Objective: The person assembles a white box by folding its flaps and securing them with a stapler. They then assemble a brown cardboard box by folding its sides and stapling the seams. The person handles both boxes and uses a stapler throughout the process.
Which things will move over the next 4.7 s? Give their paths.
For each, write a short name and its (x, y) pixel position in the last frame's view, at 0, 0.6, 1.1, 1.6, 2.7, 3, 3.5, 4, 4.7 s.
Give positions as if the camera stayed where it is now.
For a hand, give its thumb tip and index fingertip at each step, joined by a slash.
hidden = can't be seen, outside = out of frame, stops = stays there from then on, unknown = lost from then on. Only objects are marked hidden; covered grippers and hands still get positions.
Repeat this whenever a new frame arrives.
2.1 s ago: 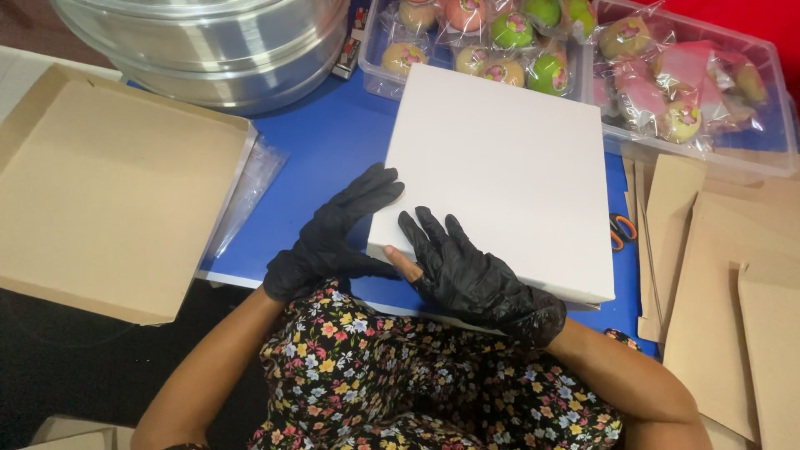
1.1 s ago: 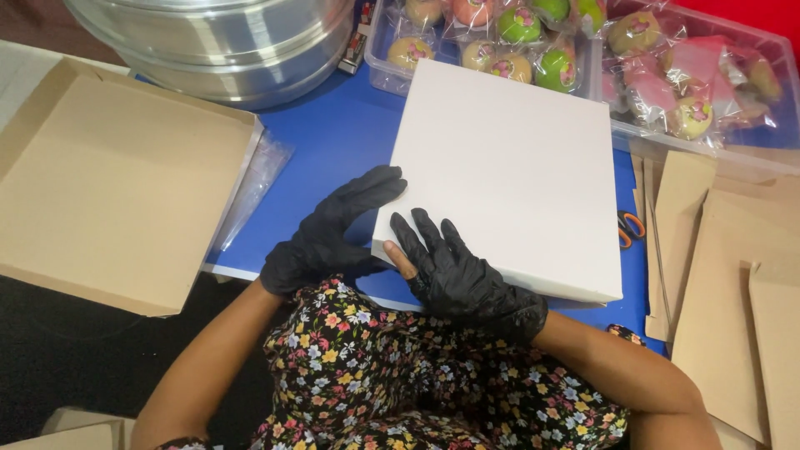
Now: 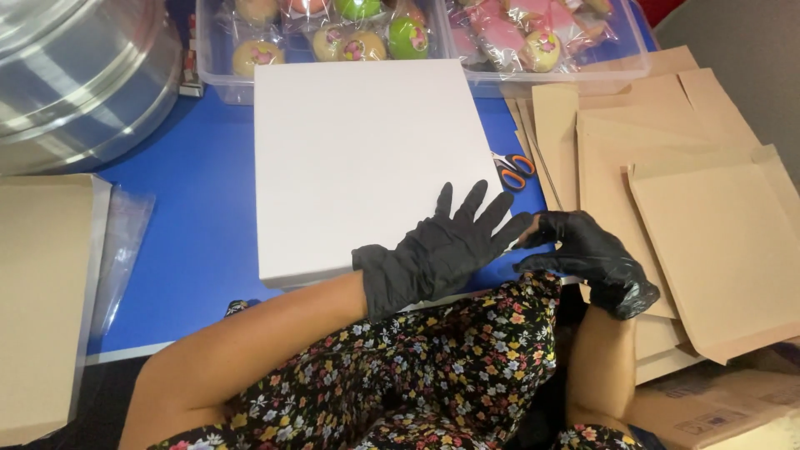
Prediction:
white cardboard box: (374, 162) (375, 162) (378, 163) (378, 163) (367, 164) (373, 157) (382, 205) (414, 218) (414, 226)
left hand: (482, 236)/(521, 217) (488, 245)/(517, 221) (490, 255)/(514, 227) (445, 224)/(493, 219) (369, 212)/(366, 147) (278, 60)/(266, 49) (266, 112)/(257, 100) (274, 104)/(278, 104) (270, 130)/(274, 123)
right hand: (518, 273)/(517, 241) (505, 253)/(512, 235) (489, 260)/(488, 235) (502, 263)/(515, 228) (446, 243)/(433, 169) (424, 69)/(431, 51) (350, 101)/(383, 124) (271, 109)/(305, 119) (253, 105)/(300, 112)

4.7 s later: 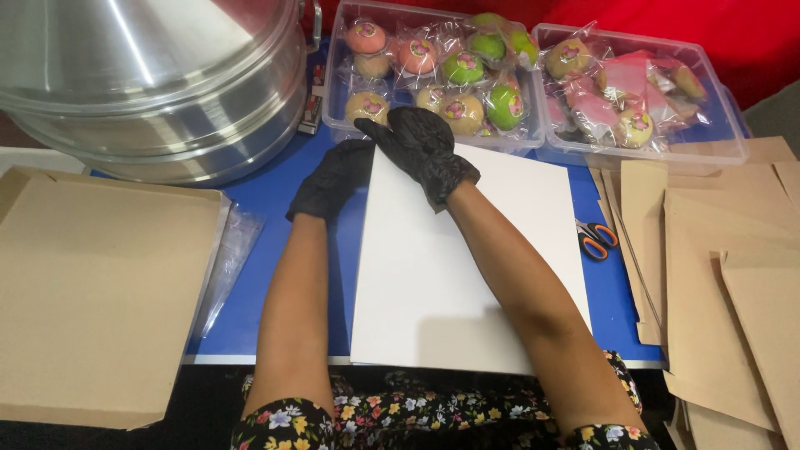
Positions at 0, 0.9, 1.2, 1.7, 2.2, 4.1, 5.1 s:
left hand: (352, 149)/(357, 143) (368, 167)/(374, 152) (367, 168)/(375, 151) (375, 150)/(374, 141) (373, 148)/(369, 143) (349, 130)/(348, 121) (364, 152)/(366, 136)
right hand: (358, 123)/(390, 136) (359, 127)/(386, 136) (357, 135)/(377, 132) (360, 138)/(378, 126) (356, 139)/(376, 145) (356, 130)/(377, 135) (360, 143)/(386, 143)

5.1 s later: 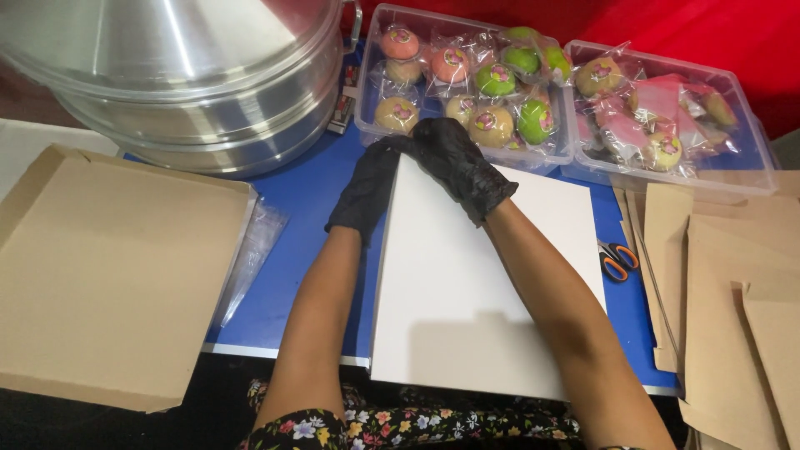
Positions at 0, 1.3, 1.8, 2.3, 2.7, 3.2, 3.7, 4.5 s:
white cardboard box: (491, 271) (461, 239) (464, 253) (470, 258) (492, 256) (502, 238) (474, 206) (468, 198)
left hand: (386, 156)/(388, 140) (396, 129)/(394, 113) (365, 147)/(370, 146) (373, 258)/(359, 217) (392, 294)/(396, 265) (403, 326)/(412, 301) (389, 298)/(379, 277) (377, 298)/(358, 251)
right hand: (384, 147)/(408, 148) (538, 159)/(554, 154) (526, 181)/(545, 161) (472, 145)/(481, 137) (468, 180)/(478, 145) (583, 169)/(613, 147) (471, 175)/(487, 143) (334, 281)/(359, 249)

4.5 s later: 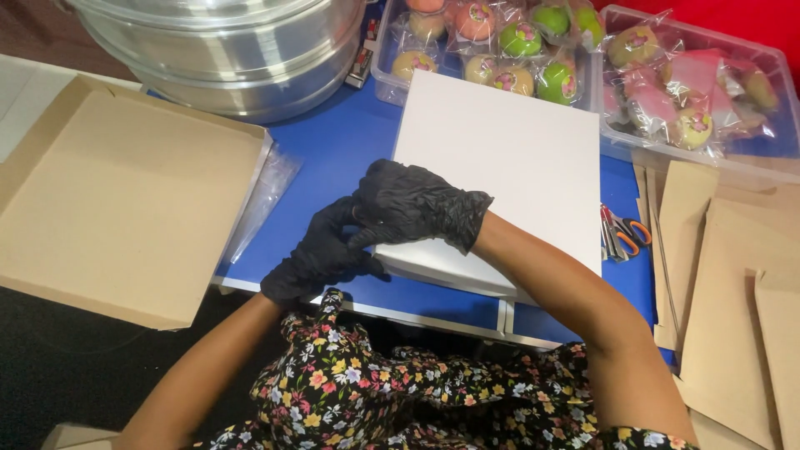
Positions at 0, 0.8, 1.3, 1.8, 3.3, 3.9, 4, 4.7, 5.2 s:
left hand: (391, 276)/(376, 227) (388, 265)/(371, 206) (386, 267)/(381, 230) (376, 264)/(372, 236) (371, 254)/(375, 240) (387, 265)/(380, 236) (383, 264)/(376, 236) (373, 254)/(366, 229) (356, 137)/(369, 119)
right hand: (348, 255)/(376, 225) (335, 244)/(366, 224) (330, 237)/(361, 219) (339, 237)/(367, 216) (329, 229)/(354, 204) (390, 262)/(379, 213) (392, 267)/(373, 226) (387, 266)/(362, 241) (393, 267)/(363, 239)

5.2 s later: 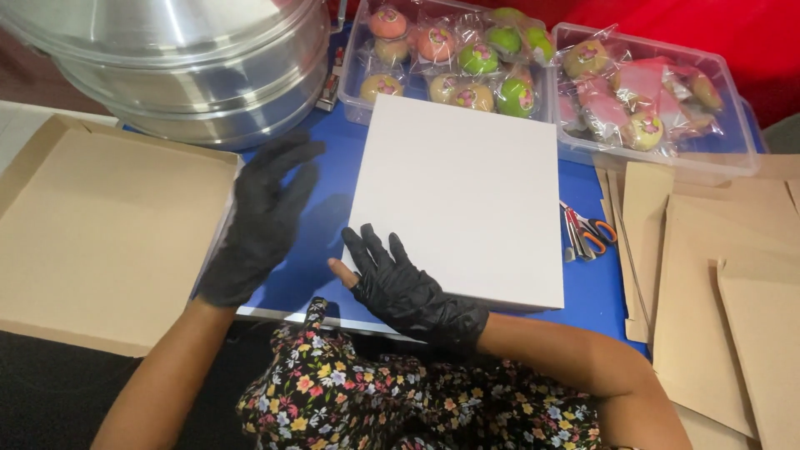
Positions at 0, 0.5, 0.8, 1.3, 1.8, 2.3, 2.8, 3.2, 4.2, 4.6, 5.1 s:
white cardboard box: (458, 199) (463, 182) (463, 194) (450, 205) (438, 237) (450, 241) (458, 243) (449, 243) (414, 247) (412, 247) (399, 242)
left hand: (310, 164)/(323, 147) (444, 109)/(426, 83) (402, 103)/(379, 85) (380, 111)/(367, 104) (378, 102)/(360, 113) (449, 139)/(406, 131) (444, 140)/(411, 134) (472, 168)/(455, 132) (494, 184)/(501, 165) (497, 175)/(486, 137) (414, 152)/(408, 135)
right hand: (362, 286)/(330, 261) (472, 122)/(487, 88) (527, 134)/(558, 118) (546, 118)/(552, 134) (529, 126)/(558, 126) (454, 129)/(478, 151) (461, 137)/(474, 140) (541, 157)/(549, 165) (504, 151)/(506, 155) (513, 214)/(509, 180) (427, 210)/(449, 150)

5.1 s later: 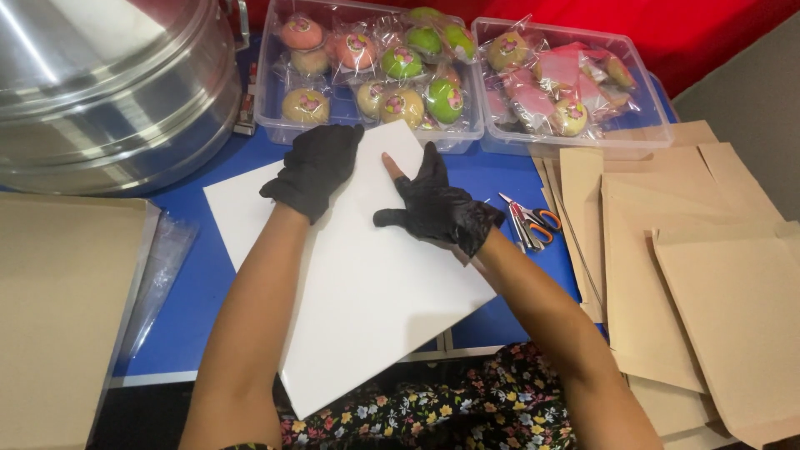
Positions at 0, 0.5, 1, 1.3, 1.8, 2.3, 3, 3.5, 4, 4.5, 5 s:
white cardboard box: (351, 254) (363, 246) (383, 249) (398, 230) (411, 231) (398, 241) (389, 244) (389, 248) (388, 243) (381, 239) (385, 229)
left hand: (353, 159)/(344, 142) (356, 137)/(345, 129) (291, 137)/(281, 151) (344, 125)/(310, 122) (324, 108)/(307, 116) (324, 112)/(316, 129) (293, 137)/(282, 128) (292, 143)/(283, 130) (283, 148)/(274, 136) (294, 136)/(273, 142) (301, 125)/(283, 138)
right hand: (372, 219)/(386, 153) (445, 367)/(378, 284) (479, 221)/(435, 260) (477, 197)/(437, 173) (465, 132)/(474, 148) (457, 129)/(475, 161) (465, 149)/(462, 145) (464, 151)/(468, 135) (470, 143)/(477, 143) (478, 152)/(472, 139) (490, 130)/(462, 116)

